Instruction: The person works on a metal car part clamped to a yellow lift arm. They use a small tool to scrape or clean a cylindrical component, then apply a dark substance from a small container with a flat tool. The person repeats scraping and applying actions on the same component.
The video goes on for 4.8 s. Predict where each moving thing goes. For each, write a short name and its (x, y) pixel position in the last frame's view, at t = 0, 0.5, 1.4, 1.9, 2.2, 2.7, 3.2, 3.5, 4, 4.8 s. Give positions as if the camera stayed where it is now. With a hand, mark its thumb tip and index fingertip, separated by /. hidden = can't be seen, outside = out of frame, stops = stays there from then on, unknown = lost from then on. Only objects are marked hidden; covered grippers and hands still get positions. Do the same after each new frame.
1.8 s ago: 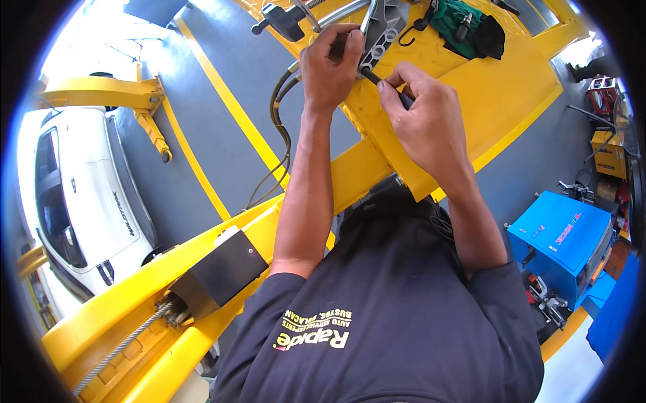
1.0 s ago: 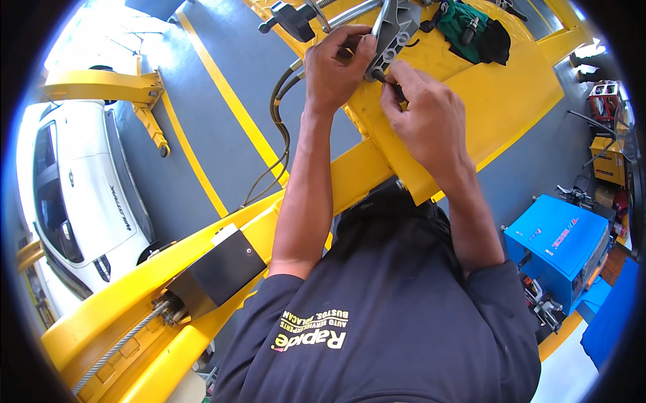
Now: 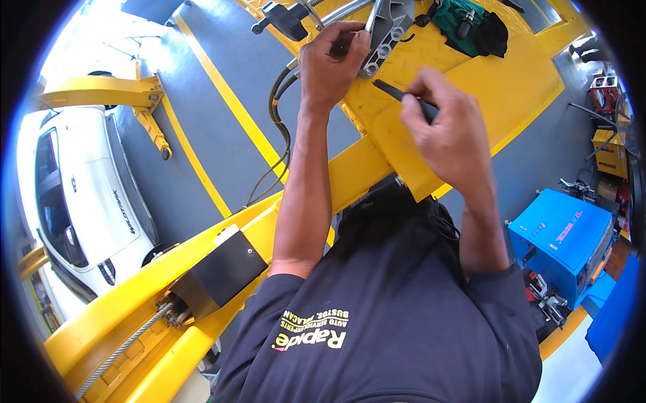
black cylindrical rod: (406, 100) (415, 67) (407, 60) (404, 57) (404, 64) (401, 61) (394, 58) (392, 56) (389, 50) (392, 56)
right hand: (409, 92)/(415, 91) (415, 69)/(414, 60) (392, 50)/(399, 48) (399, 49)/(403, 48) (396, 66)/(405, 60) (394, 58)/(401, 63) (392, 59)/(405, 69) (392, 60)/(403, 67) (397, 62)/(406, 66) (397, 68)/(404, 74)

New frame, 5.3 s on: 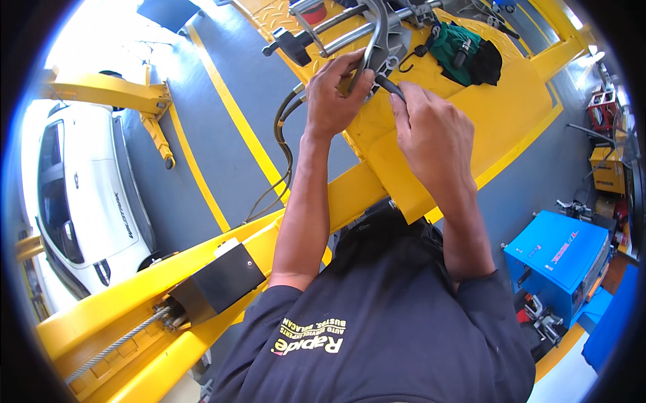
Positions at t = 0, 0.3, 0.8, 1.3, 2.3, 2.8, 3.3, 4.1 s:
right hand: (396, 96)/(404, 99) (395, 98)/(403, 98) (399, 95)/(407, 101) (397, 95)/(400, 98) (395, 97)/(400, 99) (395, 94)/(402, 101) (396, 97)/(402, 106) (398, 100)/(399, 83)

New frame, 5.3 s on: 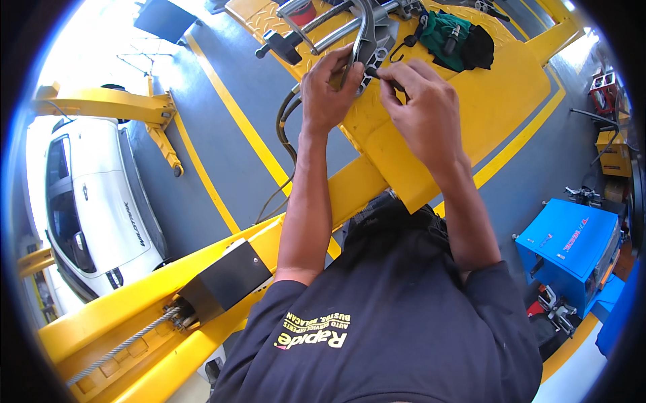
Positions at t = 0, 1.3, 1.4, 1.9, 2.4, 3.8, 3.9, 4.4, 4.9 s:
black cylindrical rod: (392, 83) (394, 87) (394, 86) (395, 89) (483, 36) (419, 74) stops
left hand: (361, 67)/(352, 49) (358, 66)/(350, 50) (360, 66)/(351, 50) (360, 67)/(351, 50) (343, 63)/(348, 48) (312, 89)/(315, 76) (339, 82)/(334, 66) (342, 105)/(338, 85) (355, 115)/(338, 90)
right hand: (385, 84)/(387, 77) (386, 88)/(389, 83) (384, 83)/(386, 78) (396, 90)/(404, 88) (486, 45)/(491, 45) (448, 50)/(457, 38) (451, 48)/(456, 35) (460, 56)/(457, 43) (485, 51)/(475, 43)

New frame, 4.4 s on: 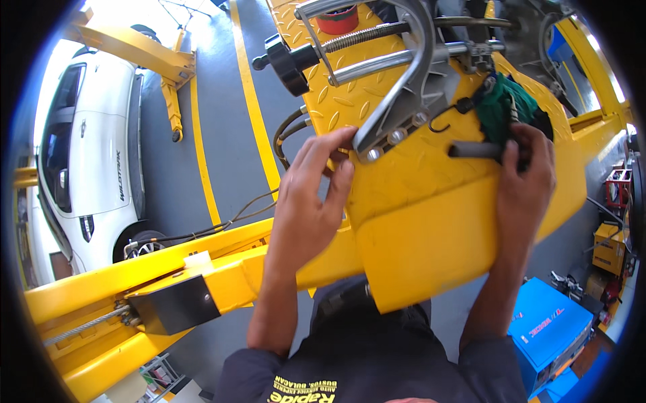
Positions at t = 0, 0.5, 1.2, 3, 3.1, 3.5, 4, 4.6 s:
metal-tipped pin with black handle: (517, 125) (517, 137) (413, 246) (240, 159) (240, 160) (265, 185) (291, 204) (289, 207)
flat black strip tool: hidden hidden hidden hidden hidden (378, 158) (379, 179) (376, 182)
left hand: (349, 163)/(352, 134) (361, 182)/(351, 142) (437, 235)/(429, 140) (300, 168)/(280, 150) (300, 170)/(280, 152) (317, 188)/(300, 170) (337, 197)/(312, 177) (337, 198)/(309, 184)
right hand: (514, 142)/(516, 125) (548, 154)/(538, 136) (494, 174)/(466, 155) unknown

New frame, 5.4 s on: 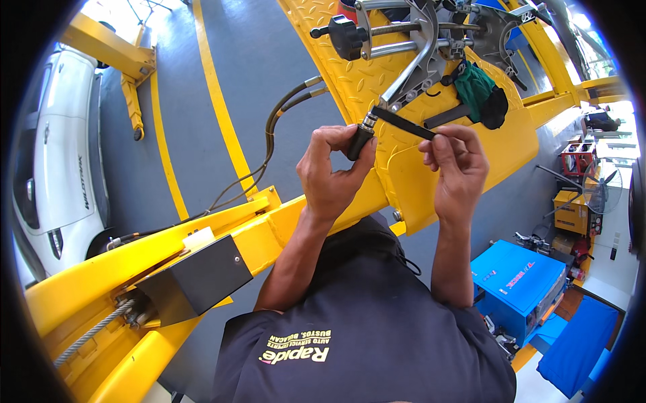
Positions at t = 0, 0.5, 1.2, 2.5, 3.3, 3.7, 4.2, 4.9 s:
metal-tipped pin with black handle: (364, 131) (362, 131) (362, 124) (328, 108) outside (303, 1) outside outside
flat black strip tool: (405, 124) (399, 129) (405, 128) (422, 118) (444, 123) (446, 126) (438, 123) (505, 141)
small red grease container: (349, 10) (349, 10) (349, 10) (349, 10) (349, 10) (349, 10) (343, 12) outside
left hand: (371, 141)/(351, 133) (370, 141)/(350, 131) (366, 141)/(349, 131) (325, 125)/(322, 117) (258, 5)/outside (331, 12)/(309, 3) (349, 20)/(341, 5) outside
right hand: (437, 142)/(439, 134) (426, 152)/(436, 144) (425, 149)/(433, 140) (438, 136)/(448, 128) (454, 140)/(459, 132) (454, 143)/(458, 135) (452, 141)/(455, 134) (510, 143)/(510, 135)

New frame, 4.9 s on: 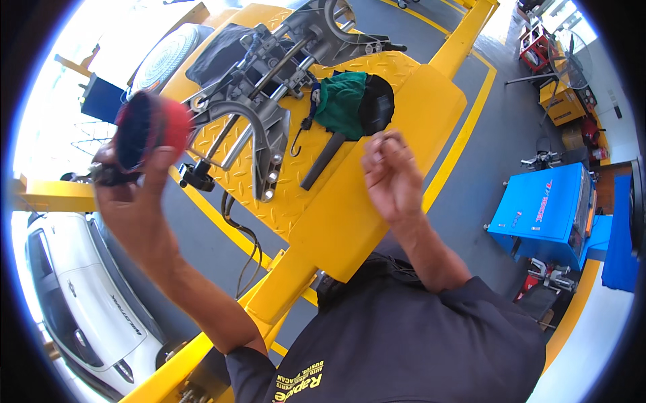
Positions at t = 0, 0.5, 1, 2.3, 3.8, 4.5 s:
metal-tipped pin with black handle: (103, 175) (348, 67) (357, 80) (358, 133) (365, 124) (367, 82)
flat black strip tool: (384, 147) (452, 46) (413, 50) (387, 60) (397, 55) (407, 66)
small red grease container: (151, 131) (394, 54) (385, 66) stops
left hand: (161, 147)/(122, 144) (405, 78)/(362, 65) (397, 82)/(357, 76) (371, 136)/(351, 134) (374, 130)/(354, 131) (374, 90)/(361, 84)
right hand: (391, 145)/(388, 134) (458, 66)/(456, 58) (434, 55)/(431, 47) (402, 61)/(399, 54) (417, 43)/(409, 47) (426, 77)/(434, 68)

